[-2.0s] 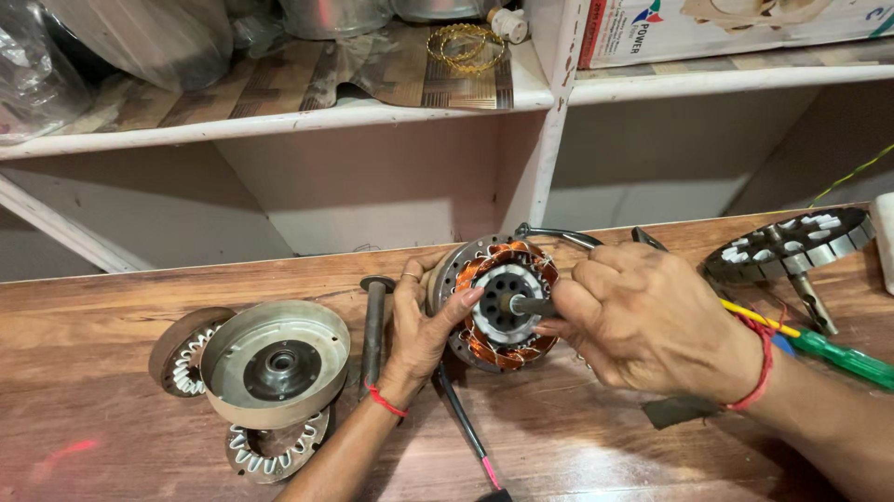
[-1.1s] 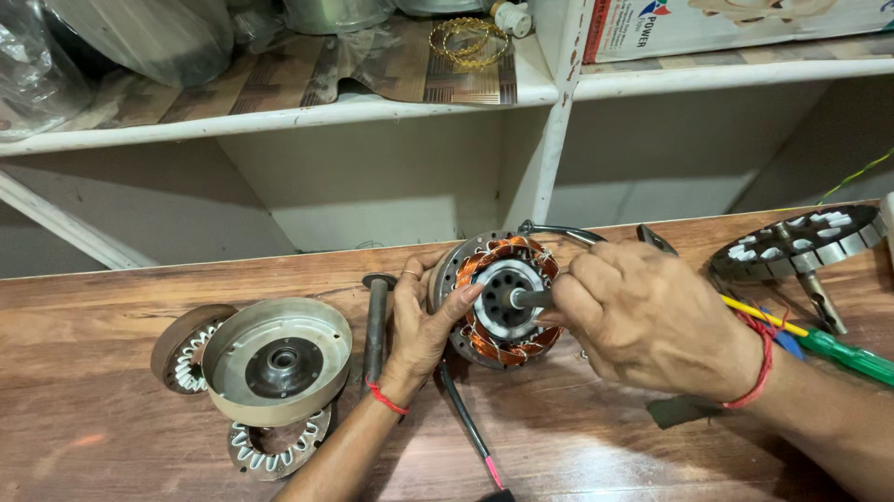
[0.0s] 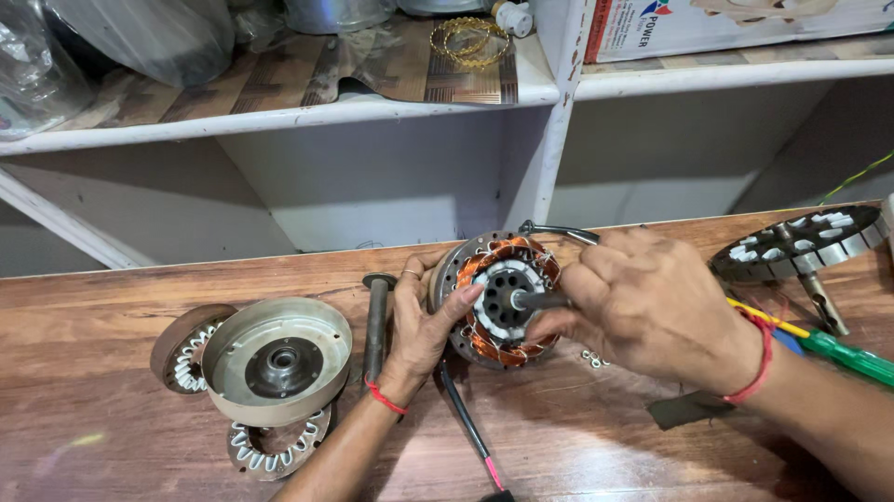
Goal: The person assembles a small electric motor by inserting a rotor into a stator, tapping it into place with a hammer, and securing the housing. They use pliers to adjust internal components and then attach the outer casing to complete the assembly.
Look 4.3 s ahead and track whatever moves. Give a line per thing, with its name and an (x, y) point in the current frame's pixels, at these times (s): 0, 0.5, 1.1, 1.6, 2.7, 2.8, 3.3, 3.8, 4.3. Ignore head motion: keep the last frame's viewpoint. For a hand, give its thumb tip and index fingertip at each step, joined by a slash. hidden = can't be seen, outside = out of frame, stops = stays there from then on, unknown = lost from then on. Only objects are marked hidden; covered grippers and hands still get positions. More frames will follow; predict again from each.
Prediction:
combination pliers with olive handles: (658, 241) (658, 241) (658, 241) (658, 241) (691, 293) (694, 289) (574, 319) (590, 283) (637, 297)
left hand: (478, 289)/(456, 257) (473, 287)/(454, 257) (467, 284)/(455, 258) (472, 288)/(454, 261) (460, 279)/(452, 267) (461, 278)/(454, 260) (462, 275)/(455, 267) (460, 282)/(454, 262) (457, 282)/(452, 251)
right hand: (540, 328)/(578, 287) (576, 322)/(563, 290) (541, 321)/(563, 278) (571, 318)/(565, 294) (699, 356)/(735, 299) (704, 348)/(730, 291) (644, 362)/(631, 341) (644, 336)/(642, 305) (663, 379)/(636, 312)

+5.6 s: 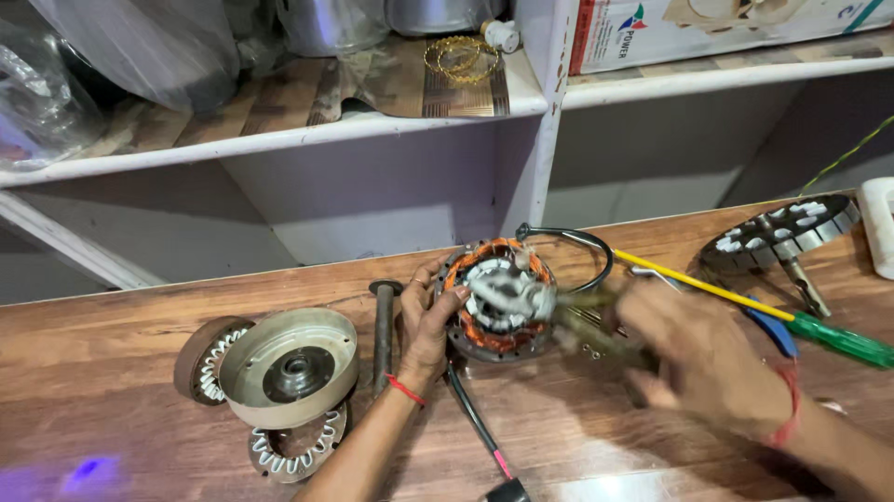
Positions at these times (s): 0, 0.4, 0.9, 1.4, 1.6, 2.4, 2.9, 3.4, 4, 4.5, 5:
motor stator with copper windings and black cable: (497, 300) (502, 303) (498, 304) (498, 303) (499, 304) (501, 306) (504, 307) (504, 307) (502, 307) (499, 307) (499, 318)
rotor with steel shaft and perforated dark core: (500, 294) (505, 297) (501, 298) (501, 297) (502, 299) (505, 304) (510, 303) (509, 303) (507, 304) (506, 301) (503, 314)
combination pliers with olive handles: (566, 318) (646, 267) (601, 286) (683, 287) (681, 291) (661, 256) stops
right hand: (645, 394)/(633, 348) (670, 328)/(696, 288) (660, 345)/(671, 305) (712, 338)/(734, 291) (683, 335)/(710, 290) (544, 296)/(527, 284) (543, 300)/(520, 282) (522, 316)/(548, 272) (521, 303)/(552, 277) (523, 294)/(514, 274) (506, 314)/(539, 284)

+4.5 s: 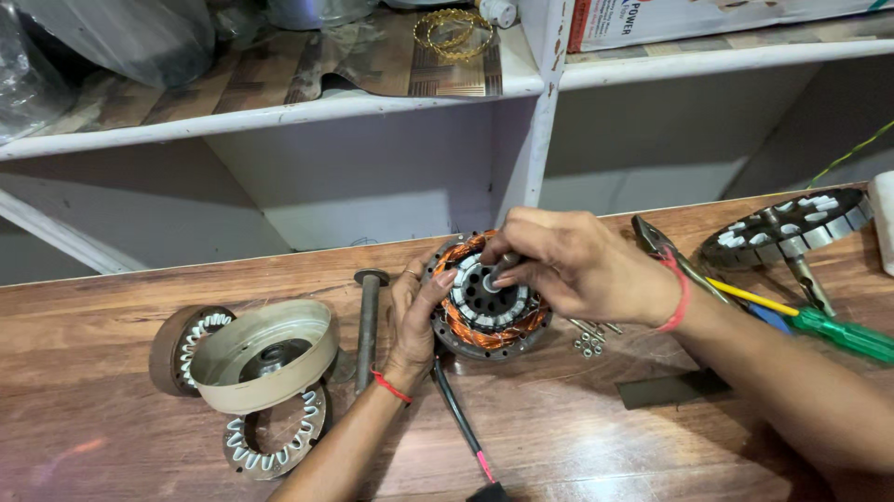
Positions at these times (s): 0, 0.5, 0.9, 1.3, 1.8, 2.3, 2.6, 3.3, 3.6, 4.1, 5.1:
motor stator with copper windings and black cable: (487, 294) (488, 305) (491, 309) (495, 312) (498, 311) (496, 313) (488, 312) (491, 315) (490, 310) (477, 309) (496, 319)
rotor with steel shaft and perforated dark core: (490, 289) (489, 302) (491, 305) (493, 304) (500, 302) (497, 303) (489, 298) (491, 300) (492, 298) (472, 304) (498, 313)
left hand: (447, 277)/(452, 247) (447, 283)/(457, 252) (447, 285)/(455, 251) (447, 286)/(452, 253) (445, 284)/(460, 268) (440, 285)/(451, 263) (433, 277)/(439, 248) (436, 278)/(443, 252) (435, 278)/(446, 254) (414, 288)/(434, 251) (444, 292)/(456, 269)
right hand: (510, 281)/(500, 259) (492, 302)/(529, 270) (513, 295)/(489, 285) (520, 297)/(521, 252) (501, 282)/(517, 250) (520, 289)/(513, 264) (509, 289)/(470, 250) (502, 281)/(465, 248) (501, 272)/(535, 258) (540, 263)/(485, 235) (617, 183)/(620, 154)

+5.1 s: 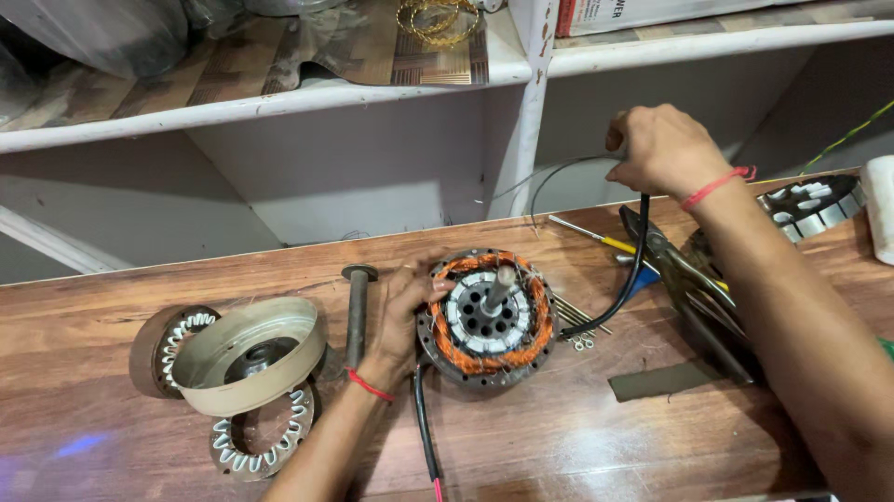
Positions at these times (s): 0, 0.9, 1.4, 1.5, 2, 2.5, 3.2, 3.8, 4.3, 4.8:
motor stator with copper windings and black cable: (487, 318) (488, 319) (479, 316) (478, 314) (483, 308) (489, 304) (484, 305) (491, 308) (505, 309) (501, 303)
rotor with steel shaft and perforated dark core: (490, 311) (488, 310) (472, 298) (471, 295) (472, 290) (479, 286) (474, 289) (485, 295) (499, 298) (501, 294)
left hand: (435, 291)/(447, 267) (445, 277)/(447, 285) (424, 271)/(433, 267) (419, 271)/(433, 253) (422, 275)/(427, 259) (423, 280)/(434, 251) (420, 276)/(437, 257) (430, 280)/(445, 252) (448, 280)/(458, 252) (486, 321)/(449, 226)
right hand: (611, 177)/(615, 147) (574, 162)/(600, 141) (566, 326)/(591, 324) (562, 318)/(577, 314) (600, 316)/(588, 297) (587, 332)/(576, 307) (579, 350)/(562, 323) (577, 338)/(577, 328) (598, 339)/(589, 324) (560, 226)/(535, 204)

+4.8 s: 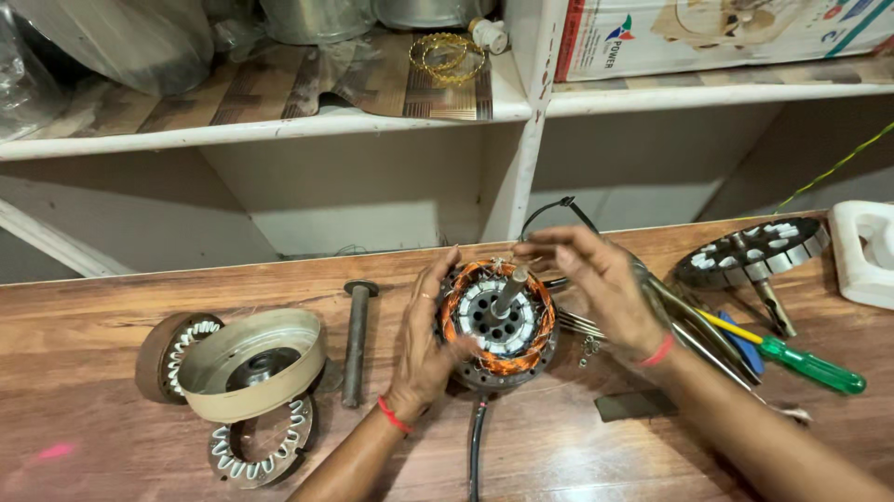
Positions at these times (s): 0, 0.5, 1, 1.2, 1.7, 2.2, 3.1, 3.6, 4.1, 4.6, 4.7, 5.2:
left hand: (485, 340)/(452, 250) (509, 384)/(481, 253) stops
right hand: (554, 255)/(532, 234) (515, 391)/(514, 269) (527, 311)/(498, 280) (525, 301)/(498, 294) (512, 311)/(504, 285) (521, 302)/(501, 291) (509, 319)/(510, 282) (518, 307)/(502, 292) (530, 304)/(500, 298) (515, 326)/(510, 284) (520, 325)/(495, 285) (510, 313)/(506, 285)

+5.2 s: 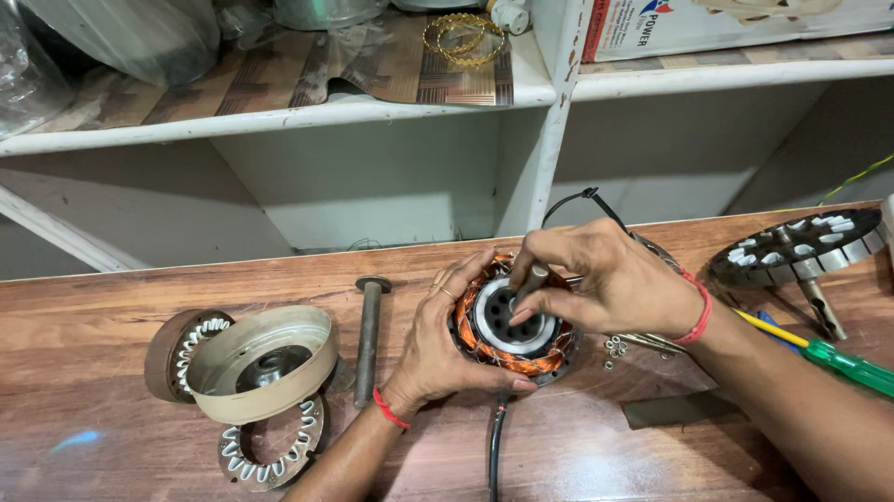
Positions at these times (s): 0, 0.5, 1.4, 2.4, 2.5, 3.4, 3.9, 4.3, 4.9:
combination pliers with olive handles: (666, 261) (666, 261) (666, 261) (666, 261) (666, 261) (666, 261) (666, 261) (664, 271) (663, 279)
left hand: (526, 389)/(491, 249) (518, 381)/(487, 248) (518, 383)/(486, 248) (519, 381)/(491, 247) (520, 381)/(489, 246) (499, 372)/(462, 223) (529, 380)/(475, 224) (524, 395)/(465, 221) (523, 397)/(466, 223)
right hand: (528, 309)/(524, 280) (526, 292)/(504, 273) (508, 308)/(527, 269) (512, 301)/(552, 268) (518, 296)/(574, 269) (638, 255)/(555, 235) (588, 276)/(536, 223) (623, 281)/(633, 228) (693, 311)/(695, 278)

